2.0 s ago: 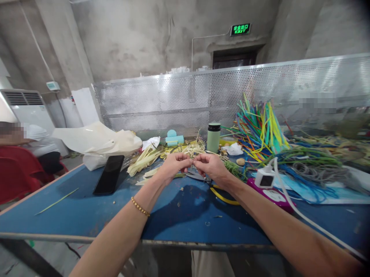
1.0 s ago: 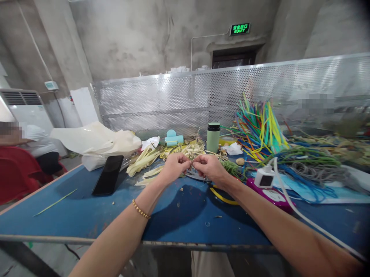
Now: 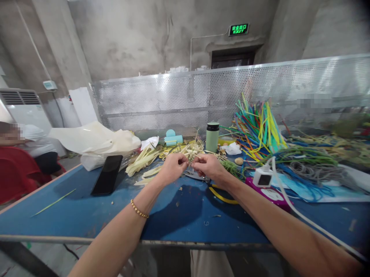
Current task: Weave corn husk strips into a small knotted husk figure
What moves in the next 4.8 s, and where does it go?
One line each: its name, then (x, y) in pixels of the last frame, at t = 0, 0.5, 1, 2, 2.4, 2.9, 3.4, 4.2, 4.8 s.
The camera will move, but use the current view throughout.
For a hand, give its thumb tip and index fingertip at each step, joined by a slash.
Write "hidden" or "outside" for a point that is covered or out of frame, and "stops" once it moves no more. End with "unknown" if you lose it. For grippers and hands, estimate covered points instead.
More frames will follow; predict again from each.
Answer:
left hand: (187, 164)/(187, 168) (188, 164)/(186, 168) (186, 168)/(188, 170) (187, 167)/(189, 169) (185, 161)/(189, 164) (190, 167)/(191, 168) (188, 169)/(190, 171) (187, 168)/(188, 170) (189, 171)/(186, 172)

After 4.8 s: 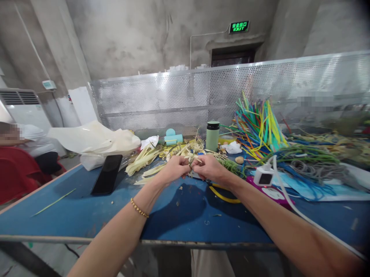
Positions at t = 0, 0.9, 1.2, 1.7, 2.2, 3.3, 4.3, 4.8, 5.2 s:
small knotted corn husk figure: (191, 162) (191, 162) (191, 162) (192, 161) (189, 157) (186, 156) (173, 148) (180, 154) (181, 154)
left hand: (190, 171)/(187, 171) (189, 172)/(186, 172) (191, 174)/(189, 173) (190, 171)/(188, 171) (190, 162)/(185, 162) (191, 158)/(186, 161) (183, 149)/(178, 153) (187, 155)/(182, 157) (187, 156)/(182, 157)
right hand: (195, 170)/(196, 170) (195, 171)/(196, 170) (195, 172)/(199, 172) (195, 167)/(198, 164) (198, 162)/(195, 158) (196, 169)/(196, 168) (198, 163)/(196, 162) (194, 165)/(194, 166) (196, 154)/(194, 156)

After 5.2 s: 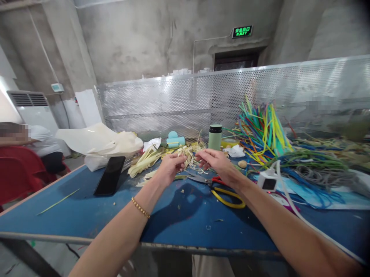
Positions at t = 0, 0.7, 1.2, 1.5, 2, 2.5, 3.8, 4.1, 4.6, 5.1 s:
small knotted corn husk figure: (183, 157) (182, 155) (187, 157) (190, 159) (191, 158) (192, 158) (189, 159) (188, 159) (184, 157) (184, 158)
left hand: (188, 159)/(184, 160) (188, 155)/(185, 158) (192, 159)/(189, 161) (194, 162)/(189, 165) (196, 164)/(190, 166) (195, 164)/(192, 169) (193, 164)/(188, 165) (192, 162)/(187, 165) (190, 159)/(185, 162) (190, 160)/(183, 164)
right hand: (197, 157)/(195, 160) (192, 166)/(193, 171) (191, 162)/(192, 165) (193, 161)/(195, 166) (192, 158)/(193, 159) (194, 159)/(196, 164) (195, 155)/(195, 165) (190, 169)/(192, 171) (190, 165)/(190, 169) (191, 164)/(193, 171)

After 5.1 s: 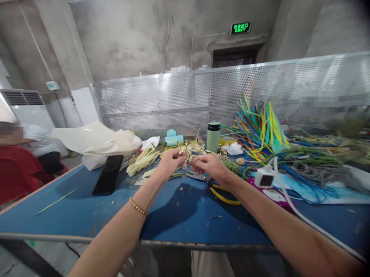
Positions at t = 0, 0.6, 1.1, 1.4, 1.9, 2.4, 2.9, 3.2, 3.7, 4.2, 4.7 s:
small knotted corn husk figure: (183, 155) (174, 148) (176, 152) (171, 148) (163, 144) (170, 147) (178, 151) (176, 150) (170, 148) (177, 151) (169, 149)
scissors with red and yellow handles: (212, 183) (212, 183) (212, 183) (211, 182) (213, 181) (210, 174) (209, 176) (210, 176) (216, 172) (210, 173) (214, 174)
left hand: (189, 158)/(182, 162) (182, 152)/(178, 155) (184, 155)/(176, 157) (179, 151)/(172, 152) (172, 147)/(168, 148) (177, 150)/(171, 153) (184, 157)/(175, 158) (182, 156)/(173, 157) (177, 152)/(172, 154) (182, 158)/(175, 159) (177, 152)/(170, 152)
right hand: (190, 161)/(192, 168) (193, 172)/(197, 177) (226, 186)/(219, 183) (224, 184)/(213, 179) (220, 186)/(211, 177) (207, 183)/(207, 175) (207, 185)/(207, 177) (207, 187)/(208, 178) (213, 179)/(213, 168) (210, 178)/(211, 171) (216, 176)/(218, 173)

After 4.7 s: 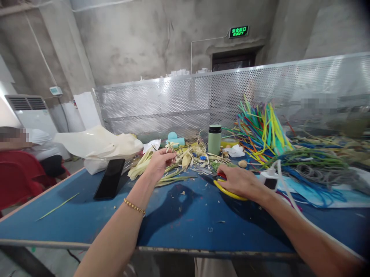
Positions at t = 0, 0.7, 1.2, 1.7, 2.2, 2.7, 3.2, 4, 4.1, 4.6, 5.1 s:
small knotted corn husk figure: (171, 152) (161, 146) (174, 153) (173, 153) (164, 150) (171, 152) (176, 156) (191, 165) (191, 163) (190, 162) (189, 161)
scissors with red and yellow handles: (216, 178) (206, 171) (204, 169) (205, 169) (203, 174) (203, 171) (214, 175) (215, 182) stops
left hand: (178, 155)/(171, 156) (169, 148)/(164, 150) (183, 155)/(177, 157) (182, 155)/(175, 157) (173, 151)/(169, 153) (181, 155)/(175, 158) (185, 157)/(182, 162) (196, 172)/(192, 174) (197, 172)/(193, 175) (194, 166)/(190, 170) (191, 160)/(187, 165)
right hand: (218, 179)/(220, 176) (205, 172)/(210, 178) (199, 173)/(206, 180) (200, 172)/(205, 175) (202, 174)/(208, 186) (200, 175)/(207, 183) (214, 177)/(218, 174) (192, 163)/(196, 168) (193, 162)/(198, 168) (195, 156)/(196, 163) (191, 164)/(192, 166)

